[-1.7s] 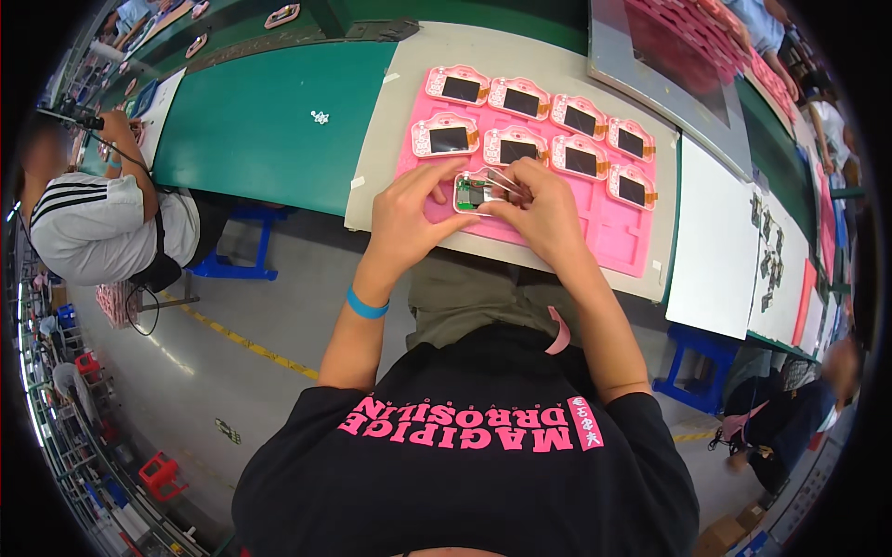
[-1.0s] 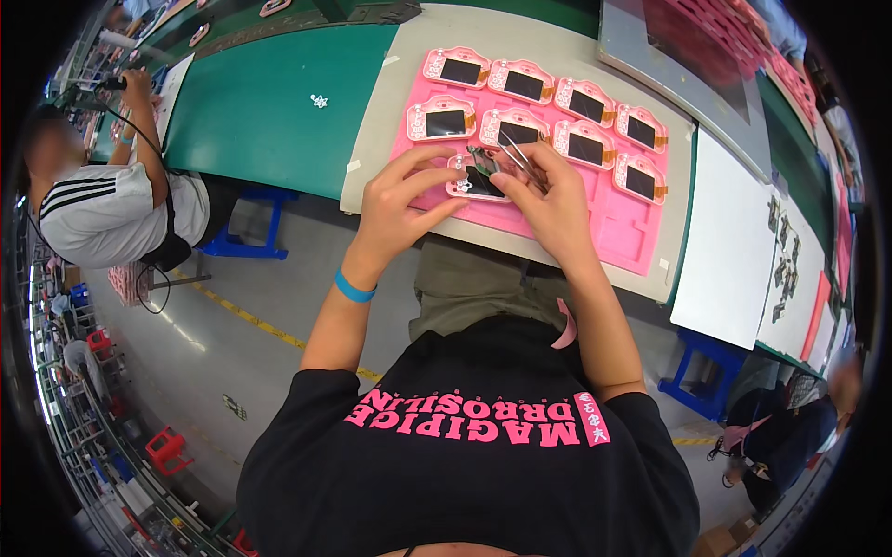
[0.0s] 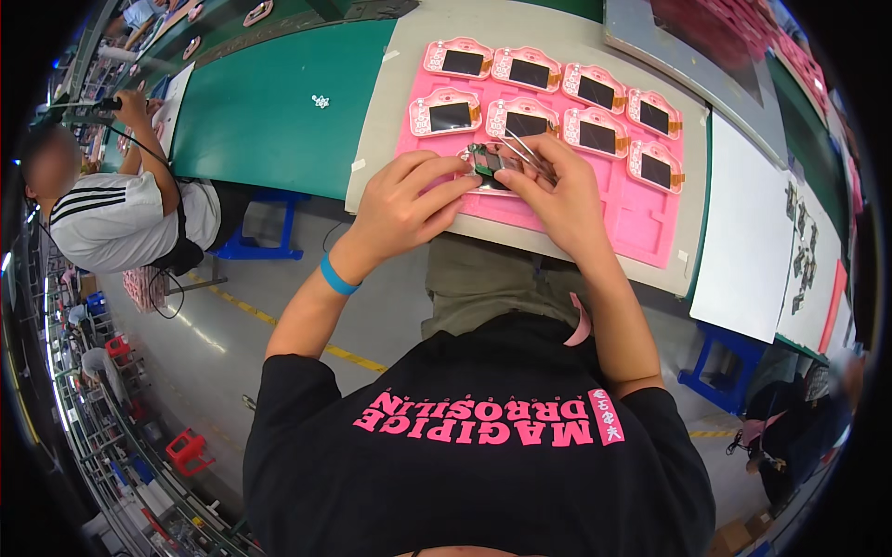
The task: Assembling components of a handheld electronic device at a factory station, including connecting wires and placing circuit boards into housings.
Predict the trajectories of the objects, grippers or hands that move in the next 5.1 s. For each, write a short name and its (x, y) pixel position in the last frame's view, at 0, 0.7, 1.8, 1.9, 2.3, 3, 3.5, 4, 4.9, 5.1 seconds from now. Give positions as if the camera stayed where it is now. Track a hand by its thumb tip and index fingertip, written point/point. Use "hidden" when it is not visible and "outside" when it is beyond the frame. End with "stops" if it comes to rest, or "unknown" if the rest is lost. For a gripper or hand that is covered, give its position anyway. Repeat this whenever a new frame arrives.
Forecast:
metal tweezers: (527, 153) (527, 155) (528, 163) (527, 160) (531, 161) (508, 163) (590, 235) (676, 275) hidden hidden
pink device housing with screen: (491, 170) (491, 170) (486, 172) (485, 169) (483, 171) (473, 173) (422, 135) outside outside outside
pink device housing with screen: (596, 134) (596, 134) (596, 134) (596, 134) (596, 134) (596, 134) (596, 134) (596, 134) (583, 130) (599, 179)
green circuit board with battery: (488, 162) (488, 162) (486, 167) (485, 165) (485, 168) (475, 171) (423, 135) outside outside outside
left hand: (450, 196)/(471, 180) (452, 198)/(474, 182) (442, 205)/(469, 186) (442, 207)/(469, 188) (450, 211)/(470, 184) (477, 199)/(466, 147) (417, 162)/(407, 116) (492, 13)/outside (551, 142)/(555, 137) (571, 179)/(574, 175)
right hand: (502, 177)/(507, 158) (502, 178)/(507, 158) (501, 186)/(505, 162) (501, 186)/(505, 162) (504, 187)/(509, 163) (503, 191)/(509, 168) (571, 247)/(577, 226) (668, 291)/(663, 291) (751, 150)/(757, 162) (792, 186)/(787, 195)

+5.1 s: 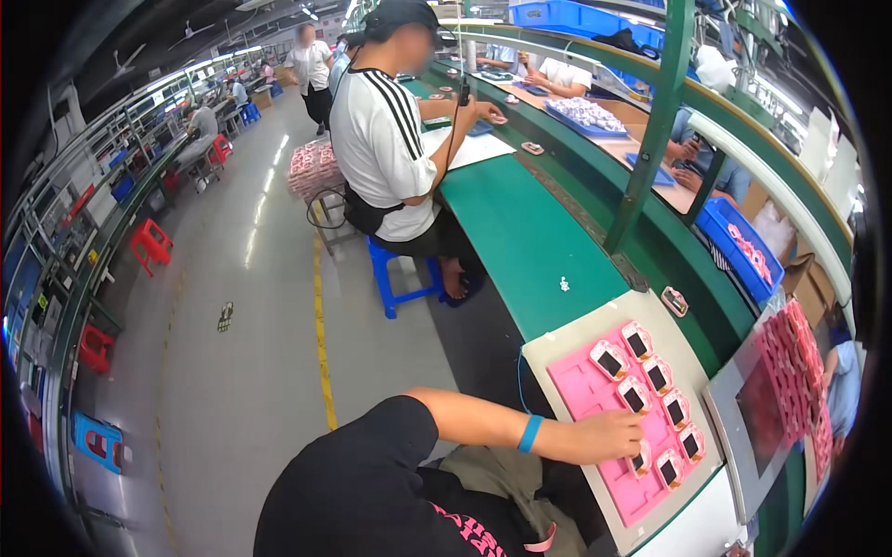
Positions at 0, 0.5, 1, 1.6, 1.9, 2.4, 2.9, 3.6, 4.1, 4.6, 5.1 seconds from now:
metal tweezers: hidden hidden (614, 527) (612, 503) (605, 497) (606, 496) (605, 487) (605, 491) (602, 492) (606, 512) (613, 500)
pink device housing with screen: (638, 457) (627, 468) stops
green circuit board with battery: hidden (581, 520) (581, 465) (603, 448) (600, 442) (598, 444) (578, 452) (582, 456) (580, 458) (596, 477) (614, 505)
left hand: (623, 448)/(627, 446) (581, 525)/(594, 520) (610, 486)/(602, 488) (630, 467)/(631, 458) (627, 463)/(629, 453) (625, 462)/(631, 453) (612, 463)/(614, 463) (614, 470)/(616, 470) (611, 472)/(614, 470) (623, 486)/(618, 488) (649, 474)/(634, 488)
right hand: (741, 544)/(732, 552) (586, 532)/(603, 519) (601, 531)/(601, 519) (611, 506)/(604, 498) (610, 496)/(601, 491) (610, 493)/(600, 491) (599, 500)/(596, 501) (597, 504)/(594, 507) (595, 504)/(590, 509) (600, 523)/(596, 524) (614, 506)/(625, 496)

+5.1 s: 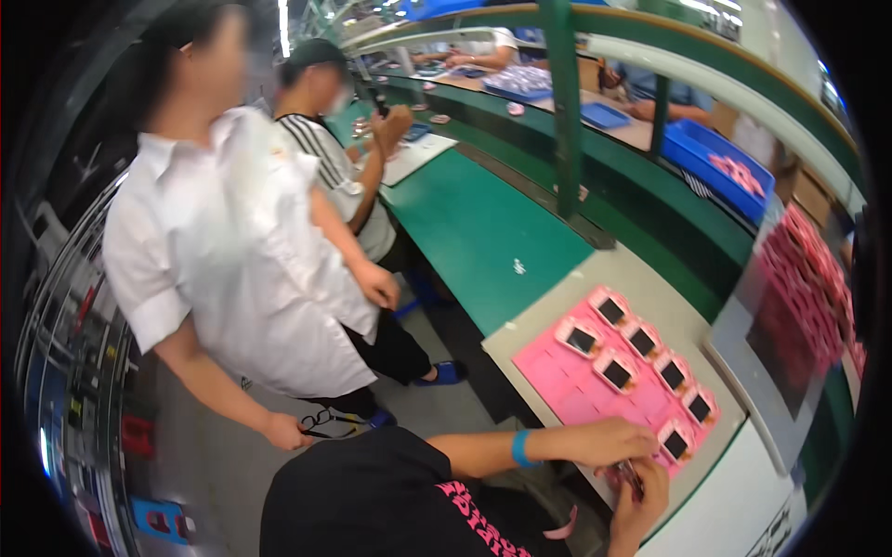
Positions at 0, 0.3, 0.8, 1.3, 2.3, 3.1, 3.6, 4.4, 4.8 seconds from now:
metal tweezers: (615, 476) (617, 468) (620, 454) hidden hidden (614, 512) (594, 506) (624, 469) (605, 453)
pink device housing with screen: (628, 443) (617, 443) (620, 445) (619, 437) (652, 240) (652, 240) hidden hidden hidden
pink device housing with screen: (615, 372) (615, 372) (615, 372) (615, 372) (599, 378) (596, 413) stops
green circuit board with battery: (627, 475) (613, 445) (612, 448) (609, 440) (653, 240) (653, 240) hidden hidden hidden
green circuit board with battery: hidden hidden hidden hidden (765, 539) (611, 478) (573, 448) (600, 401) (600, 395)
left hand: (646, 443)/(636, 459) (595, 432)/(619, 414) (598, 453)/(628, 422) (600, 438)/(625, 404) (580, 397)/(592, 392) (618, 487)/(640, 477) (578, 459)/(587, 466) (611, 413)/(599, 420) (608, 410)/(605, 399)
right hand: (621, 480)/(629, 468) (618, 467)/(629, 451) (621, 467)/(628, 450) (640, 475)/(655, 464) (762, 539)/(752, 554) (601, 516)/(612, 506) (579, 508)/(584, 494) (621, 481)/(613, 467) (604, 463)/(592, 460)

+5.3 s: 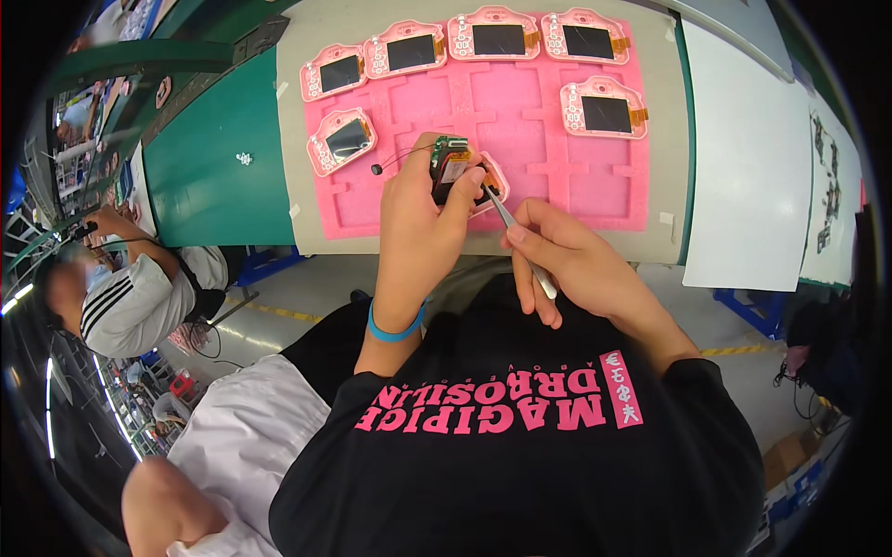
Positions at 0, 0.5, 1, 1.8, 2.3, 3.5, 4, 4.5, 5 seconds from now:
metal tweezers: (516, 234) (507, 225) (510, 226) (522, 237) (524, 199) hidden hidden (821, 272) (751, 251)
pink device housing with screen: (479, 185) (479, 185) (479, 185) (503, 188) (492, 193) outside stops
pink device housing with screen: (604, 111) (604, 111) (604, 111) (604, 111) (604, 111) (604, 111) (576, 124) (585, 167) (585, 167)
green circuit board with battery: (450, 166) (444, 217) (458, 219) (485, 212) (491, 198) outside stops
green circuit board with battery: hidden hidden hidden hidden hidden hidden (817, 230) (778, 277) (558, 271)
left hand: (475, 176)/(465, 157) (458, 219)/(462, 201) (475, 223)/(480, 214) (485, 166)/(511, 177) (454, 206)/(457, 164) (464, 29)/outside (551, 168)/(559, 146) (609, 318)/(629, 283) (567, 285)/(575, 282)
right hand: (513, 231)/(511, 247) (519, 247)/(526, 257) (525, 255)/(535, 255) (531, 242)/(506, 219) (527, 210)/(501, 182) (670, 208)/(673, 194) (817, 227)/(818, 237) (787, 269)/(799, 267) (620, 283)/(612, 277)

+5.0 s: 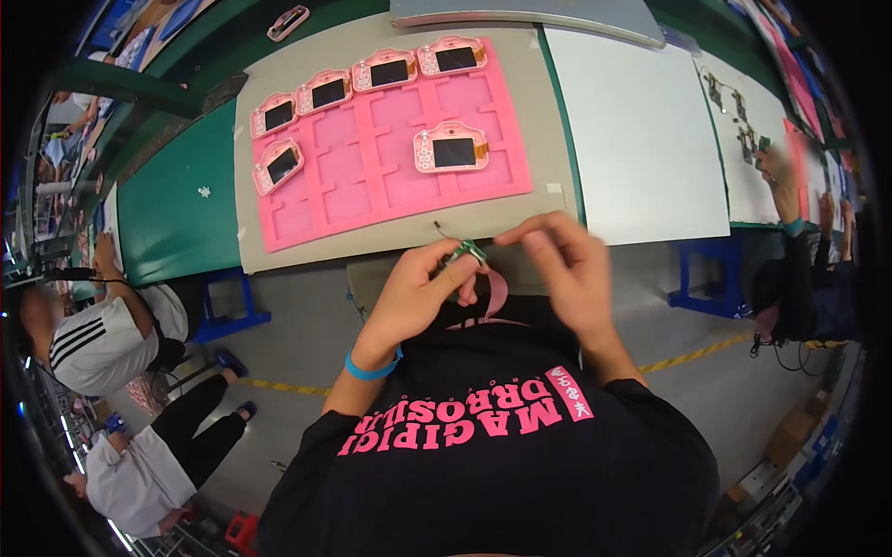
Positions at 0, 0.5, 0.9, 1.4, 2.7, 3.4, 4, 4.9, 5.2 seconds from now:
metal tweezers: (647, 191) (528, 202) (498, 214) (482, 206) (467, 193) (471, 196) (471, 197) (493, 196) (453, 193)
green circuit board with battery: (461, 255) (455, 130) (449, 126) (441, 129) (429, 172) (431, 172) (432, 176) (437, 166) (432, 198)
left hand: (471, 264)/(481, 264) (470, 145)/(459, 152) (463, 147)/(451, 135) (458, 148)/(449, 135) (441, 193)/(450, 175) (444, 193)/(451, 183) (446, 197)/(450, 190) (456, 163)/(463, 185) (455, 137)/(467, 182)
right hand: (518, 249)/(510, 246) (531, 215)/(508, 220) (500, 202)/(478, 211) (483, 192)/(468, 206) (481, 218)/(484, 224) (484, 220)/(489, 219) (485, 222)/(490, 219) (503, 225)/(499, 218) (470, 206)/(456, 180)

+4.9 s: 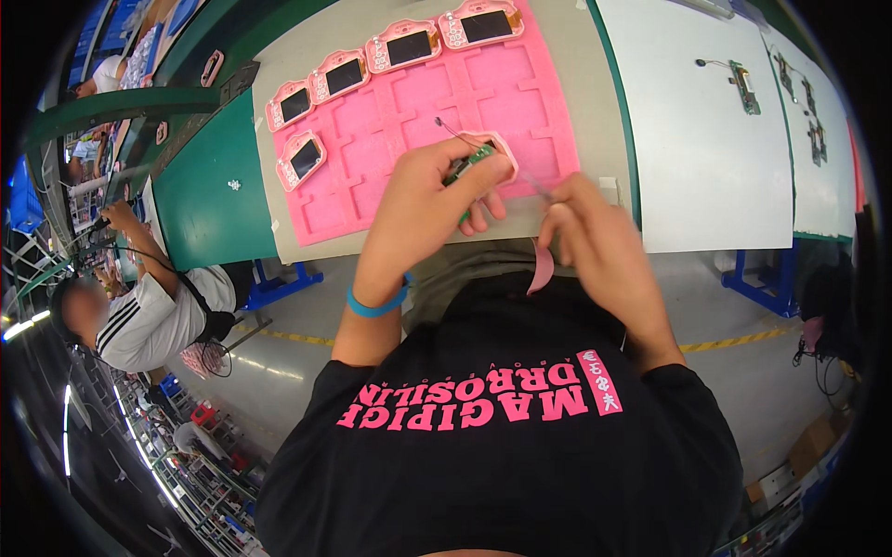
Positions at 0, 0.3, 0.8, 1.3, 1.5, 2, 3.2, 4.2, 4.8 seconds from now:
metal tweezers: (539, 189) (491, 190) (513, 169) (513, 141) (564, 147) (679, 174) (524, 276) (505, 215) (478, 219)
pink device housing with screen: (489, 156) (506, 153) (488, 162) (477, 160) (395, 152) outside stops
pink device housing with screen: (404, 46) (404, 46) (404, 46) (404, 46) (404, 46) (404, 53) (460, 161) stops
green circuit board with battery: (470, 164) (458, 213) (459, 175) (458, 163) (373, 151) (314, 13) stops
green circuit board with battery: (744, 86) (744, 86) (744, 86) (744, 86) (744, 86) (744, 86) (462, 234) (445, 147) (424, 151)
left hand: (494, 156)/(504, 176) (490, 128)/(509, 173) (471, 185)/(450, 131) (476, 191)/(460, 134) (412, 181)/(391, 124) (402, 72)/(396, 39) (475, 244)/(491, 236) (471, 156)/(465, 153) (454, 159)/(455, 137)
right hand: (549, 223)/(545, 215) (512, 203)/(494, 177) (514, 177)/(506, 163) (506, 172)/(507, 148) (541, 178)/(553, 166) (652, 159)/(649, 157) (508, 285)/(498, 264) (507, 231)/(488, 234) (478, 214)/(464, 226)

